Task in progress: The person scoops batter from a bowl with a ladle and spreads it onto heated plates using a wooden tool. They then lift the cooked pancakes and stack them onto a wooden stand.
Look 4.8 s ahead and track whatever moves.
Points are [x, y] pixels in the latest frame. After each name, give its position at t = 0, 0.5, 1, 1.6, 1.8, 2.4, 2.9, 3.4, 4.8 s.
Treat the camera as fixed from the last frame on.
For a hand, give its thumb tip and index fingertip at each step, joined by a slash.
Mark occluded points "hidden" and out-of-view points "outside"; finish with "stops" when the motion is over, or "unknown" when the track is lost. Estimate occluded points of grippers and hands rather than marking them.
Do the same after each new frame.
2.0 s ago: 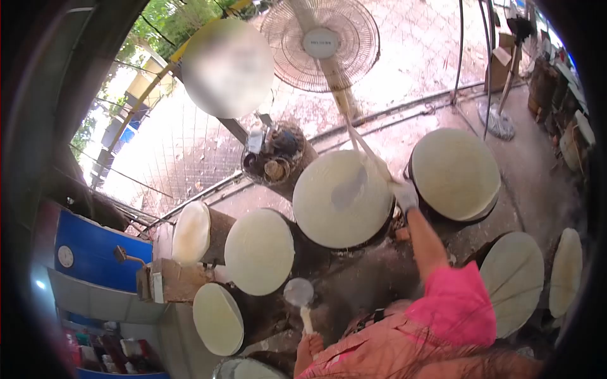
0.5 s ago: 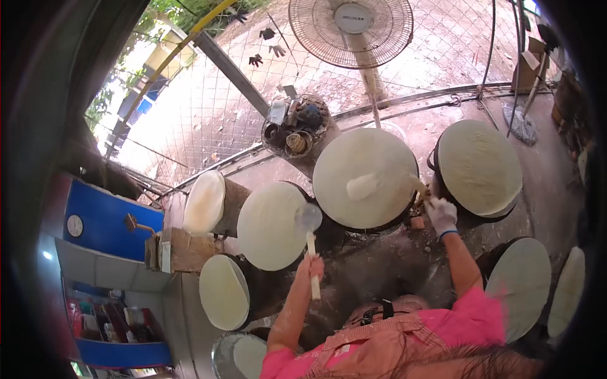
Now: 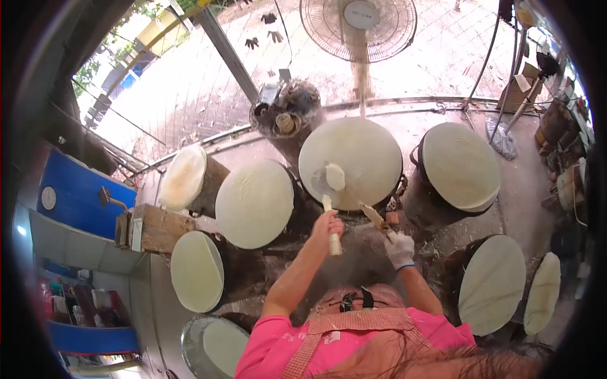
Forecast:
metal ladle with wooden handle: [327, 202] [293, 256] [273, 350] [247, 356] [240, 343] [224, 329] [212, 354] [238, 374] [195, 362]
long flat wooden spreader: [373, 216] [350, 224] [227, 295] [135, 281] [103, 211] [208, 150] [174, 244] [218, 350] [222, 340]
large thin round pancake: [197, 271] [197, 271] [197, 271] [167, 261] [145, 220] [191, 180] [181, 181] stops
left hand: [334, 211]/[331, 217] [297, 271]/[301, 269] [281, 357]/[282, 358] [252, 363]/[253, 362] [250, 350]/[250, 348] [230, 334]/[230, 329] [225, 359]/[221, 353] [237, 371]/[238, 368] [200, 365]/[203, 370]
right hand: [387, 236]/[389, 234] [367, 245]/[371, 236] [252, 291]/[252, 282] [148, 263]/[151, 257] [119, 208]/[123, 205] [207, 166]/[211, 168] [184, 233]/[186, 229] [216, 340]/[216, 331] [247, 335]/[252, 326]

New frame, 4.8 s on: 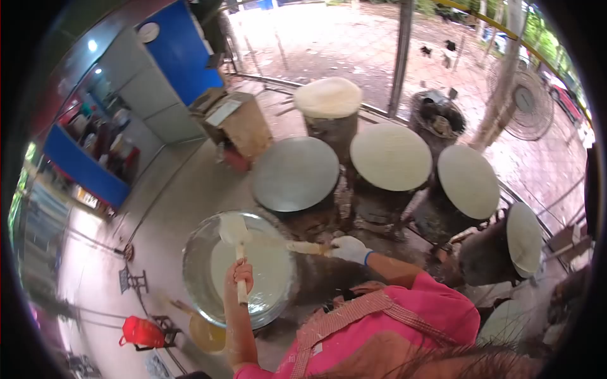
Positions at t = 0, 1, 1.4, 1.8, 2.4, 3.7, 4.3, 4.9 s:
metal ladle with wooden handle: [239, 249] [273, 150] [256, 199] [254, 216] [256, 215] [260, 270] [265, 288] [248, 295]
long flat wooden spreader: [289, 245] [315, 161] [309, 149] [321, 152] [302, 167] [299, 166] [284, 185] [287, 214]
left hand: [241, 257]/[239, 263] [281, 169]/[272, 157] [260, 225]/[253, 209] [261, 248]/[251, 231] [269, 247]/[256, 235] [282, 281]/[269, 278] [286, 299]/[281, 298] [261, 322]/[259, 326]
right hand: [328, 254]/[334, 250] [332, 177]/[336, 175] [327, 164]/[330, 164] [330, 172]/[330, 173] [325, 173]/[323, 174] [317, 159]/[317, 162] [316, 165]/[314, 167] [312, 240]/[314, 239]

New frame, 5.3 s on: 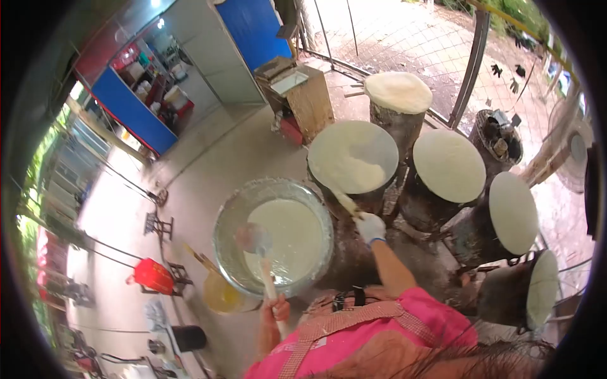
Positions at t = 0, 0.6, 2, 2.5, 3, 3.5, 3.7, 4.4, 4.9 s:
metal ladle with wooden handle: [266, 267] [288, 268] [294, 247] [294, 234] [335, 177] [348, 209] [377, 229] [476, 324] [467, 329]
long flat wooden spreader: [341, 199] [384, 162] [364, 172] [375, 164] [377, 185] [387, 209] [421, 225] outside outside
left hand: [275, 301]/[273, 278] [293, 289]/[291, 295] [294, 264]/[288, 271] [293, 245]/[288, 253] [343, 179]/[341, 182] [345, 217]/[339, 225] [369, 238]/[367, 243] [468, 317]/[470, 321] [462, 323]/[463, 316]
right hand: [362, 214]/[364, 212] [395, 191]/[396, 192] [374, 193]/[372, 193] [395, 178]/[399, 178] [390, 207]/[393, 205] [395, 240]/[401, 237] [422, 265]/[427, 259] outside outside

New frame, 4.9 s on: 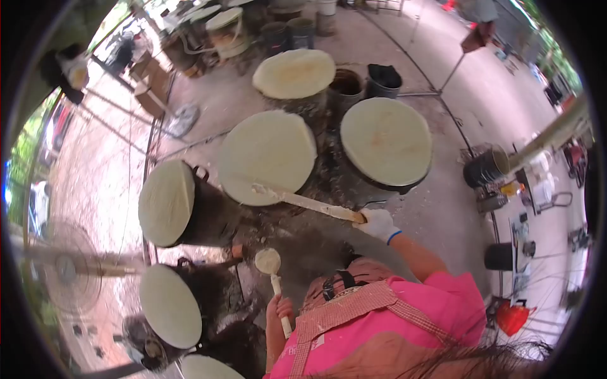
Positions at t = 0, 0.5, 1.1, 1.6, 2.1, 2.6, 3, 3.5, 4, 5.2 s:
metal ladle with wooden handle: [275, 281] [296, 260] [276, 250] [271, 247] [255, 260] [242, 294] [235, 300] [240, 263] [249, 243] [412, 359]
long flat wooden spreader: [311, 205] [326, 151] [279, 16] [274, 62] [271, 101] [181, 241] [145, 158] [267, 33] [339, 61] outside
large thin round pancake: [386, 142] [386, 142] [344, 43] [290, 66] [296, 74] [296, 74] [296, 74] [296, 74] hidden hidden
large thin round pancake: [166, 203] [166, 203] [166, 203] [166, 203] [166, 203] [166, 203] [147, 186] [224, 73] [293, 77] hidden
left hand: [279, 293]/[276, 304] [294, 275]/[292, 282] [281, 263]/[281, 270] [280, 256]/[284, 263] [262, 268]/[264, 278] [252, 302]/[252, 312] [243, 308]/[244, 317] [247, 268]/[248, 277] [251, 252]/[253, 260] [410, 356]/[409, 355]
right hand: [357, 223]/[363, 215] [365, 164]/[370, 162] [329, 16]/[330, 15] [323, 68]/[329, 73] [286, 111]/[288, 107] [188, 201]/[185, 200] [147, 160]/[150, 158] [250, 57]/[251, 57] [324, 72]/[325, 75] outside

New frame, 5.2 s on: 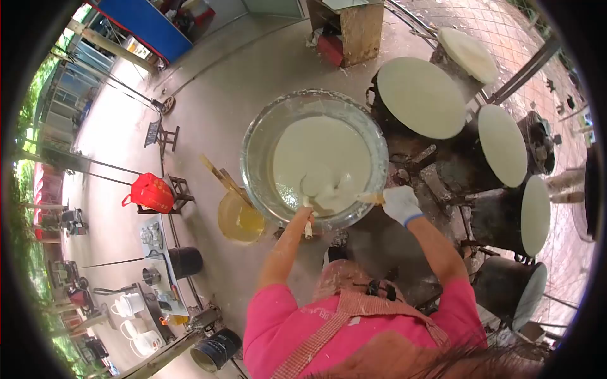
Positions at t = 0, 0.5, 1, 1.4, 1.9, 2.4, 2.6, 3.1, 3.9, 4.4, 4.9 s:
metal ladle with wooden handle: [307, 202] [305, 153] [286, 101] [468, 240] outside outside outside [417, 378] outside [422, 357] [420, 337]
long flat wooden spreader: [360, 198] [390, 195] [366, 123] [460, 270] outside outside outside outside outside outside outside
left hand: [313, 207]/[312, 207] [308, 171]/[305, 174] [281, 147]/[279, 145] [442, 248]/[429, 250] outside outside outside [415, 367]/[421, 373] [410, 369]/[418, 375] [405, 355]/[420, 351] [401, 339]/[417, 331]
right hand: [385, 204]/[393, 198] [403, 220]/[413, 213] [397, 197]/[398, 190] [425, 317]/[431, 310] outside outside outside outside outside outside outside

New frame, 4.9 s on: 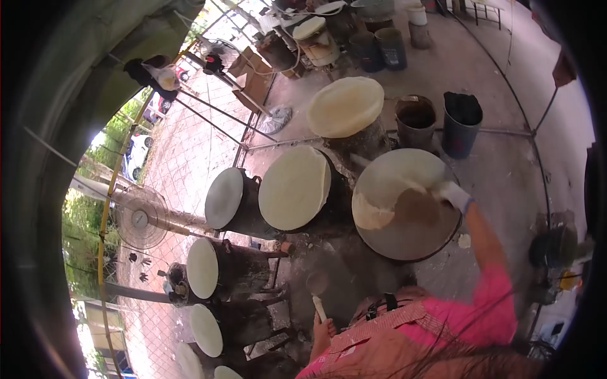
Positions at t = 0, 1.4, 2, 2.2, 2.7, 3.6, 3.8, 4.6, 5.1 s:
metal ladle with wooden handle: [318, 304] [289, 319] [302, 321] [308, 320] [323, 310] [308, 312] [308, 310] [363, 252] [327, 286]
long flat wooden spreader: [398, 177] [415, 264] [384, 268] [439, 239] [420, 263] [410, 245] [439, 236] [428, 263] [362, 259]
left hand: [331, 320]/[318, 309] [291, 339]/[289, 332] [301, 337]/[295, 343] [307, 336]/[301, 343] [319, 324]/[311, 331] [306, 325]/[300, 332] [307, 325]/[300, 333] [373, 260]/[367, 258] [323, 296]/[325, 294]
right hand: [436, 200]/[432, 196] [417, 308]/[422, 307] [405, 290]/[410, 287] [435, 277]/[439, 276] [428, 284]/[433, 281] [417, 272]/[416, 271] [446, 257]/[447, 256] [434, 286]/[437, 285] [389, 307]/[394, 303]

